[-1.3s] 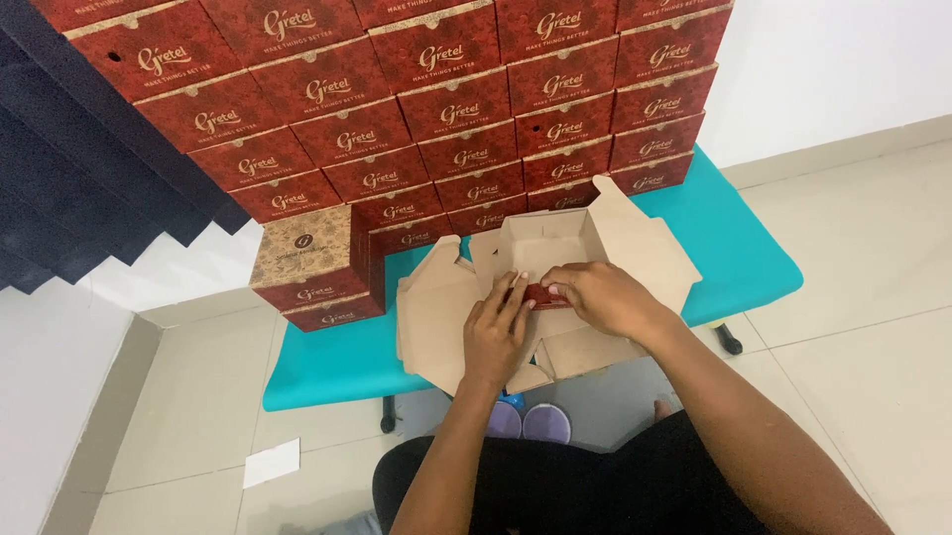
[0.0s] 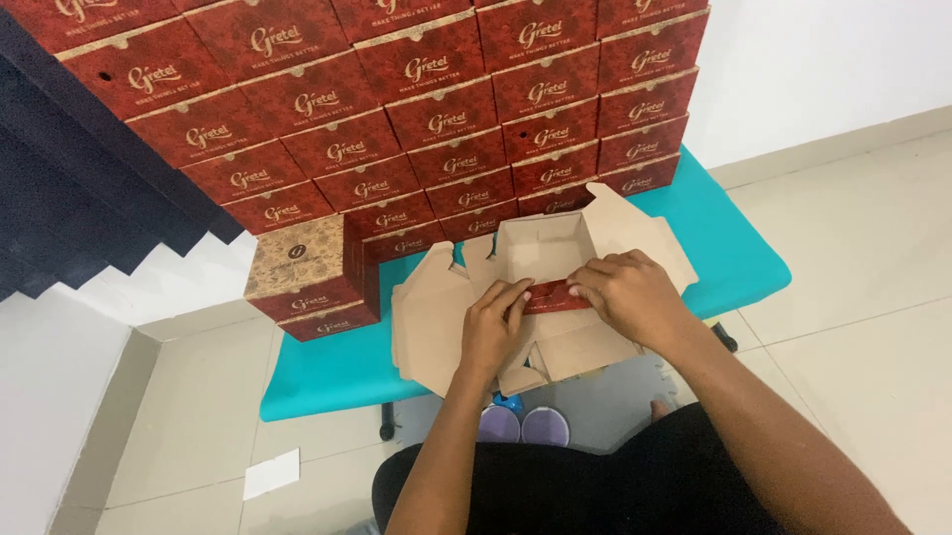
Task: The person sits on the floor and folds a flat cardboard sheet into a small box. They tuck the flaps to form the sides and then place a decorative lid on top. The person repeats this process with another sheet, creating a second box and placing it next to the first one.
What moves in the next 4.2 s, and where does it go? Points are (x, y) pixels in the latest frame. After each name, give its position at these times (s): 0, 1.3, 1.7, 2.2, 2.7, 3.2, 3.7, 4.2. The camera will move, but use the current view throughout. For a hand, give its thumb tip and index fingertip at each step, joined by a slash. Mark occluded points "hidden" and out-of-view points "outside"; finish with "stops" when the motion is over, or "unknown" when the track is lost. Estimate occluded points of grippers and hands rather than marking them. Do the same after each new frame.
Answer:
red cardboard box with patterned hinged lid: (556, 257) (520, 238) (521, 241) (526, 245) (523, 245) (519, 244) (529, 276) (511, 302)
left hand: (526, 293)/(534, 279) (504, 281)/(511, 271) (500, 279)/(504, 270) (504, 282)/(505, 273) (503, 281)/(504, 273) (506, 283)/(507, 276) (439, 267)/(432, 251) (462, 266)/(445, 252)
right hand: (579, 287)/(575, 284) (539, 268)/(534, 266) (543, 261)/(537, 260) (543, 259)/(538, 256) (546, 261)/(540, 257) (534, 275)/(529, 271) (576, 285)/(569, 294) (557, 286)/(548, 292)

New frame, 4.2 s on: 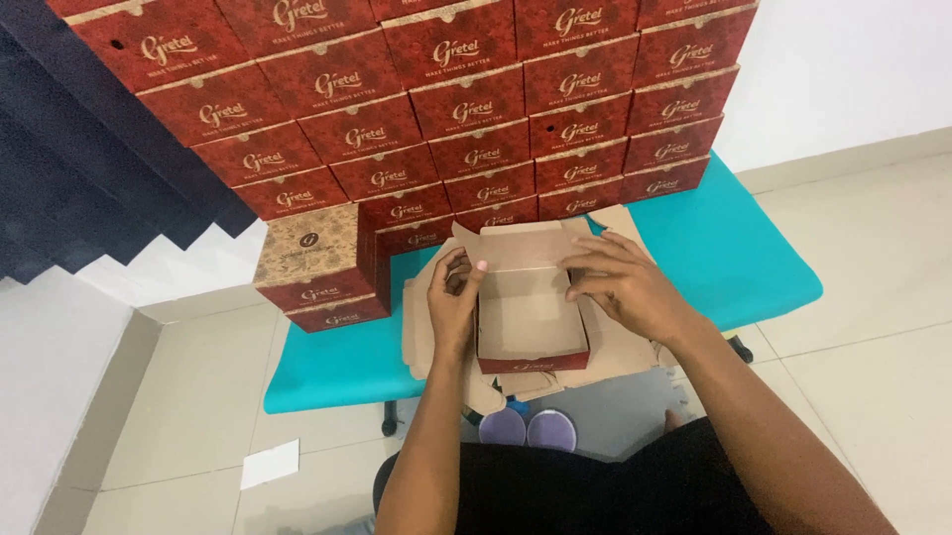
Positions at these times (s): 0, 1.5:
red cardboard box with patterned hinged lid: (530, 305) (551, 289)
left hand: (479, 265)/(461, 250) (533, 332)/(496, 286)
right hand: (580, 290)/(571, 296) (595, 306)/(587, 249)

